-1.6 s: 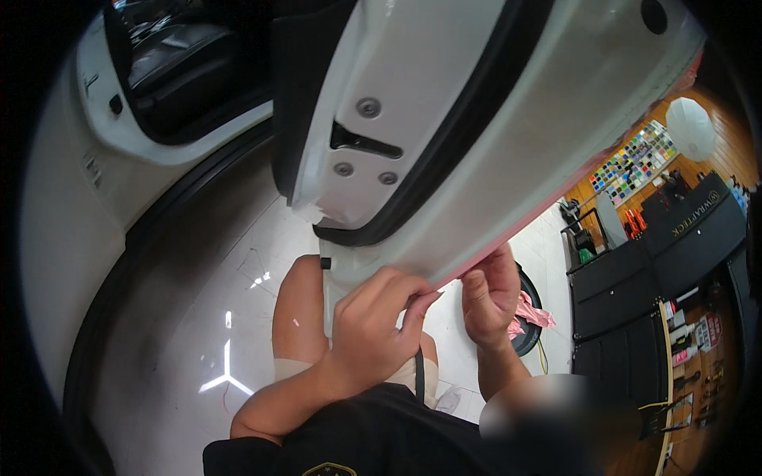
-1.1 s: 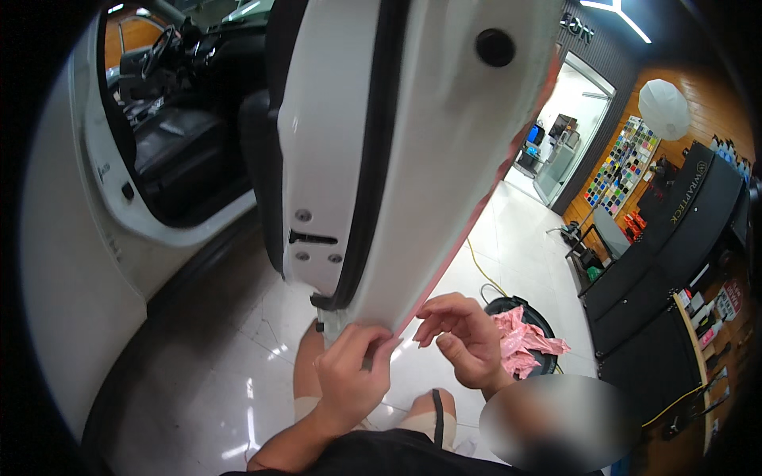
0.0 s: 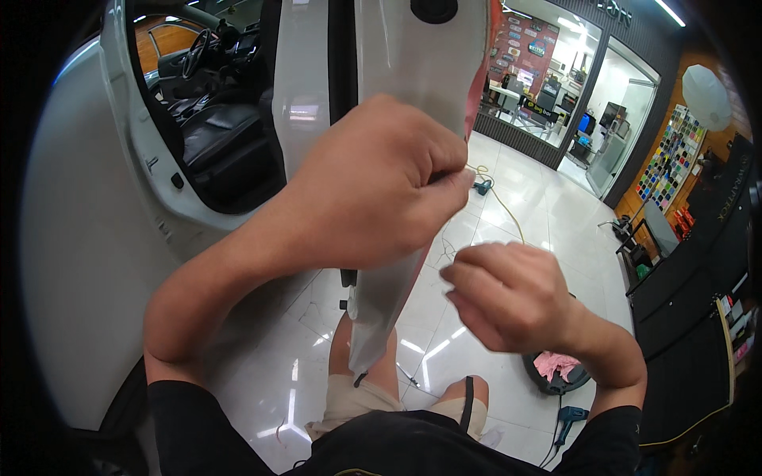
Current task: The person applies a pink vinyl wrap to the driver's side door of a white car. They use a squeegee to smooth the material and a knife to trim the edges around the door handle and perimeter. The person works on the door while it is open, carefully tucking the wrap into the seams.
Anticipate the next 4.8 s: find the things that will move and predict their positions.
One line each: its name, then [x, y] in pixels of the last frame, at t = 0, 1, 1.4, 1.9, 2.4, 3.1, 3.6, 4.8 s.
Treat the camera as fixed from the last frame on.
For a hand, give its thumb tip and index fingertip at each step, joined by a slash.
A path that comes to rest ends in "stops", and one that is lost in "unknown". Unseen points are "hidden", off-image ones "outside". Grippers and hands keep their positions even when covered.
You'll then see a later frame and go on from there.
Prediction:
thin pink vinyl strip: [474, 101] [501, 114] [521, 117] [518, 129] [521, 139] [527, 150] [523, 150] [527, 218]
left hand: [460, 178]/[416, 186] [477, 230]/[469, 216] [464, 255]/[447, 230] [474, 202]/[476, 202] [488, 238]/[471, 240] [481, 213]/[479, 208] [485, 231]/[472, 224] [467, 245]/[460, 223]
right hand: [462, 294]/[459, 277] [531, 144]/[523, 158] [479, 150]/[513, 181] [498, 166]/[518, 220] [486, 169]/[524, 220] [501, 180]/[519, 217] [501, 177]/[527, 223] [536, 180]/[536, 230]

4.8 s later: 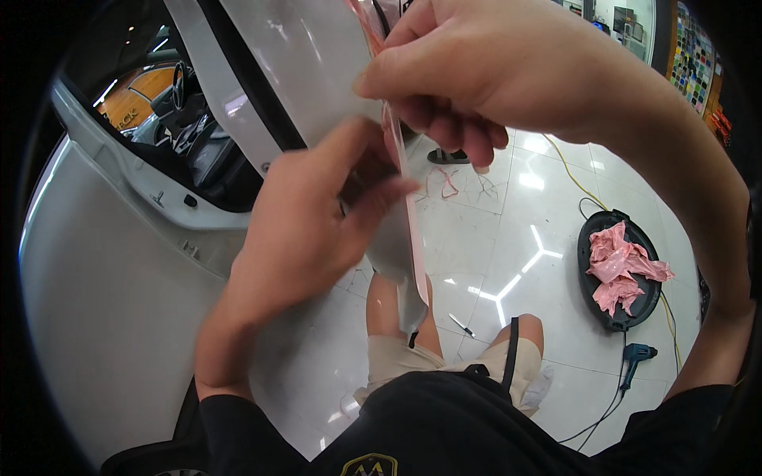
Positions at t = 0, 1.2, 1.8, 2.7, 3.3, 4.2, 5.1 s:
thin pink vinyl strip: [388, 119] [412, 98] [388, 96] [393, 117] [405, 127] [433, 131] [366, 148]
left hand: [403, 178]/[386, 154] [400, 210]/[377, 187] [397, 190]/[394, 185] [412, 185]/[388, 203] [408, 229]/[392, 189] [421, 211]/[403, 211] [386, 240]/[365, 227]
right hand: [383, 64]/[439, 131] [405, 130]/[432, 144] [387, 124]/[426, 147] [384, 199]/[410, 195] [394, 184]/[425, 200] [507, 159]/[497, 231] [443, 232]/[444, 244]

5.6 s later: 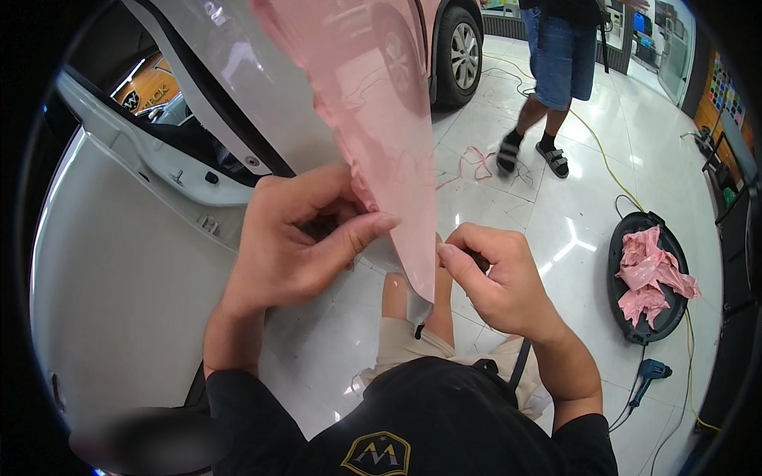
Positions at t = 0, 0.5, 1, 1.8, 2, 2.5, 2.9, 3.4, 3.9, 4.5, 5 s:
thin pink vinyl strip: [343, 143] [345, 148] [373, 154] [427, 134] [439, 136] [432, 164] [392, 195] [398, 162] [315, 172] [308, 149] [283, 160]
left hand: [385, 220]/[369, 215] [382, 215]/[365, 233] [310, 213]/[321, 218] [404, 227]/[393, 208] [410, 231]/[399, 223] [394, 256]/[375, 245] [392, 260]/[375, 232] [382, 260]/[362, 232] [324, 242]/[319, 227] [318, 163]/[317, 196] [295, 202]/[308, 221]
right hand: [447, 252]/[448, 261] [395, 266]/[417, 253] [369, 208]/[400, 221] [395, 209]/[432, 237] [405, 211]/[439, 230] [418, 216]/[435, 236] [373, 225]/[393, 223] [390, 203]/[404, 227] [358, 238]/[372, 228] [338, 249]/[337, 234] [358, 242]/[329, 221]

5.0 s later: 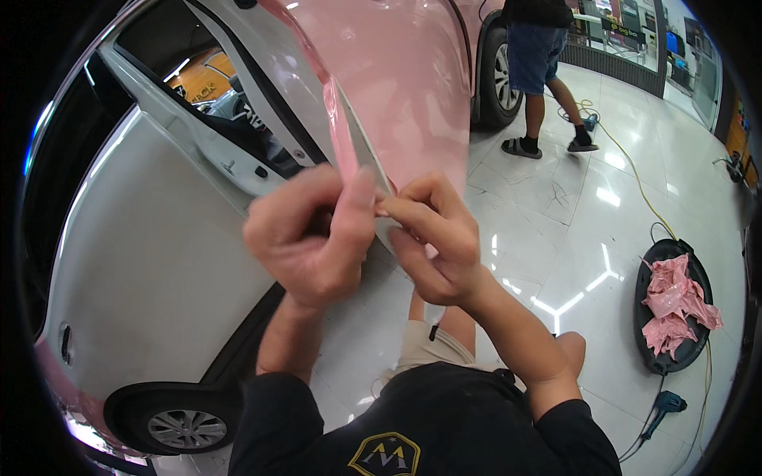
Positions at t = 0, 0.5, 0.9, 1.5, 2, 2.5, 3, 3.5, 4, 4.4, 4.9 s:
thin pink vinyl strip: [344, 149] [298, 88] [274, 71] [285, 114] [368, 265] [410, 302] [417, 290] [388, 314] [405, 277] [412, 280] [399, 274]
slim utility knife: [509, 332] [509, 332] [509, 332] [509, 332] [509, 332] [508, 332] [507, 333] [506, 333] [507, 331] [534, 316] [529, 252]
left hand: [355, 179]/[363, 198] [287, 116]/[341, 138] outside/[259, 11] [193, 60]/[264, 77] [306, 265]/[341, 254] [398, 223]/[387, 240] [399, 261]/[392, 275] [407, 320]/[399, 328] [418, 276]/[392, 264] [396, 259]/[385, 257] [391, 261]/[386, 256]
right hand: [401, 226]/[379, 203] [323, 129]/[321, 130] [326, 161]/[315, 126] [248, 26]/[253, 8] [346, 398]/[346, 388] [478, 324]/[455, 329] [492, 289]/[488, 294] [524, 335]/[533, 330] [513, 343]/[516, 342] [527, 327]/[528, 326] [528, 277]/[520, 269]

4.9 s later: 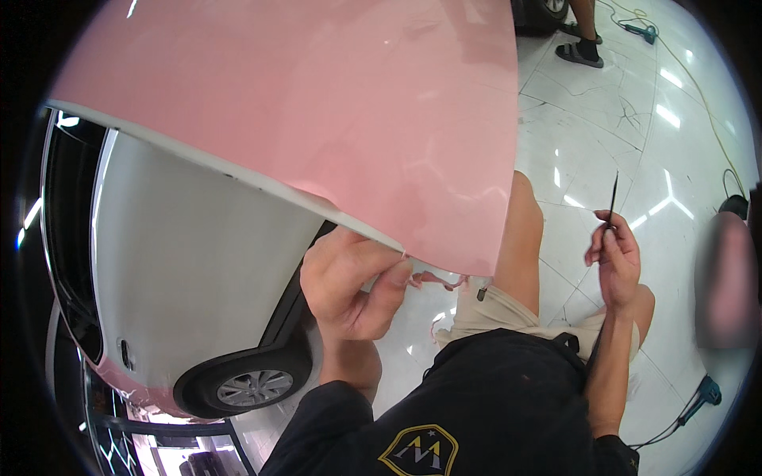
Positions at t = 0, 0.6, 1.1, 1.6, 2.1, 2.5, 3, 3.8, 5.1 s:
slim utility knife: [612, 205] [470, 266] [453, 261] [453, 261] [452, 261] [454, 265] [461, 278] [482, 285] [498, 300]
left hand: [414, 255]/[404, 252] [406, 255]/[400, 249] [405, 251]/[396, 247] [407, 252]/[397, 248] [406, 255]/[396, 250] [409, 258]/[392, 253] [372, 264]/[359, 252] [355, 269]/[320, 225] [327, 255]/[315, 245]
right hand: [608, 233]/[597, 220] [495, 270]/[484, 249] [477, 272]/[472, 250] [476, 273]/[472, 249] [474, 272]/[468, 246] [475, 279]/[470, 250] [491, 286]/[485, 262] [510, 291]/[503, 270] [503, 307]/[501, 296]

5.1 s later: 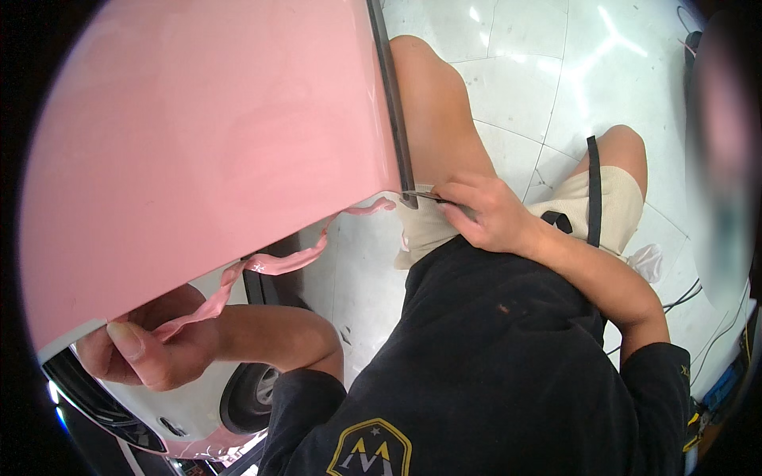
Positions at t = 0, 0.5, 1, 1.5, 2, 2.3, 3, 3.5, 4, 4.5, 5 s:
thin pink vinyl strip: [262, 263] [235, 291] [254, 300] [270, 286] [260, 238] [354, 231] [408, 207] [435, 217] [483, 199] [493, 113] hidden
slim utility knife: [438, 199] [531, 133] [568, 107] [569, 126] stops
left hand: [129, 322]/[128, 309] [183, 285]/[181, 291] [190, 252]/[185, 285] [251, 259]/[236, 282] [340, 276]/[336, 282] [288, 245]/[319, 232] [429, 214]/[438, 217] [410, 210]/[417, 201] [415, 210]/[405, 202] [406, 184]/[387, 171] [430, 193]/[408, 185]
right hand: [447, 208]/[437, 195] [543, 149]/[538, 146] [553, 116]/[566, 100] [522, 69]/[524, 56] [250, 257]/[274, 262] [355, 239]/[364, 243] [401, 196]/[399, 202] [443, 212]/[447, 215] [489, 192]/[485, 199] [524, 69]/[508, 65] [537, 53]/[520, 66]

